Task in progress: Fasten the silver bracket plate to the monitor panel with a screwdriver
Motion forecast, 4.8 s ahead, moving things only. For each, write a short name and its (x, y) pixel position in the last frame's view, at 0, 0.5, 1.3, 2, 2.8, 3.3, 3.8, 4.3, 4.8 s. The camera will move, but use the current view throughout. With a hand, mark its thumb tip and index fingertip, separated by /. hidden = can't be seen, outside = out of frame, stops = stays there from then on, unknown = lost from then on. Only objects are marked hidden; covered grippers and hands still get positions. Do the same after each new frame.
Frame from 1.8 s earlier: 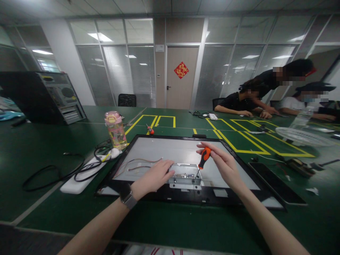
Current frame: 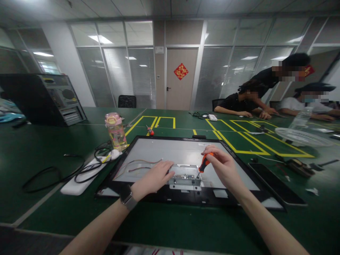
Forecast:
right hand: (207, 155)/(205, 155) (206, 155)/(200, 148) (210, 153)/(203, 148) (210, 152)/(202, 147) (210, 153)/(202, 145) (211, 153)/(202, 148) (205, 155)/(203, 152) (208, 153)/(204, 153) (210, 150)/(202, 148)

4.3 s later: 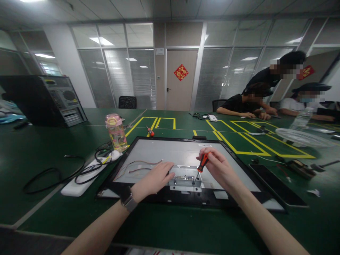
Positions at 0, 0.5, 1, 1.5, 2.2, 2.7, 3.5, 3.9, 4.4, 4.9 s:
right hand: (208, 154)/(204, 154) (210, 151)/(202, 149) (210, 152)/(201, 149) (207, 155)/(202, 150) (210, 153)/(203, 145) (206, 156)/(206, 157) (212, 151)/(205, 152) stops

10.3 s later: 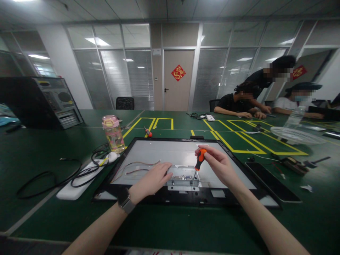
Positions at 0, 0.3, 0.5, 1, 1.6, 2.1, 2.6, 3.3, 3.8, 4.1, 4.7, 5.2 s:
right hand: (205, 154)/(199, 148) (207, 152)/(199, 149) (205, 154)/(199, 145) (205, 153)/(199, 145) (202, 154)/(199, 148) (202, 155)/(200, 152) (206, 151)/(199, 146) (207, 153)/(203, 152) (207, 154)/(203, 152) (208, 151)/(202, 152) (207, 155)/(203, 155) (205, 153)/(201, 152)

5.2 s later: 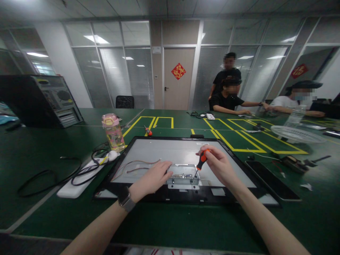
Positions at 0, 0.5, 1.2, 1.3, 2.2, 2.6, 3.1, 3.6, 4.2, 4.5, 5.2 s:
left hand: (173, 172)/(174, 164) (173, 172)/(173, 164) (172, 172)/(174, 165) (172, 172)/(174, 165) (172, 172)/(174, 164) (173, 172)/(174, 164) (172, 172)/(174, 164) (172, 172)/(174, 164) (172, 172)/(173, 164) (172, 181)/(172, 164) (171, 182)/(171, 163)
right hand: (206, 152)/(202, 150) (208, 151)/(201, 148) (208, 149)/(200, 143) (207, 149)/(200, 142) (209, 149)/(201, 147) (206, 150)/(201, 146) (207, 149)/(201, 145) (209, 149)/(201, 147) (208, 149)/(204, 150) (208, 148)/(202, 147) (207, 150)/(199, 144)

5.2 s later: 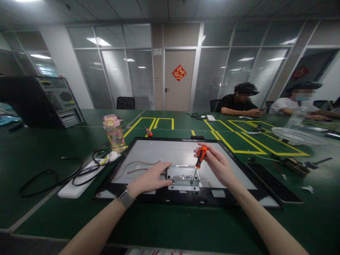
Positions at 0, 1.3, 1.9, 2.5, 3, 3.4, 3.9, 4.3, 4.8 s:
right hand: (207, 151)/(199, 146) (209, 151)/(201, 146) (202, 155)/(204, 154) (209, 150)/(203, 149) (209, 149)/(203, 148) (209, 149)/(201, 147) (209, 150)/(200, 147) (207, 151)/(200, 146) (203, 154)/(201, 149)

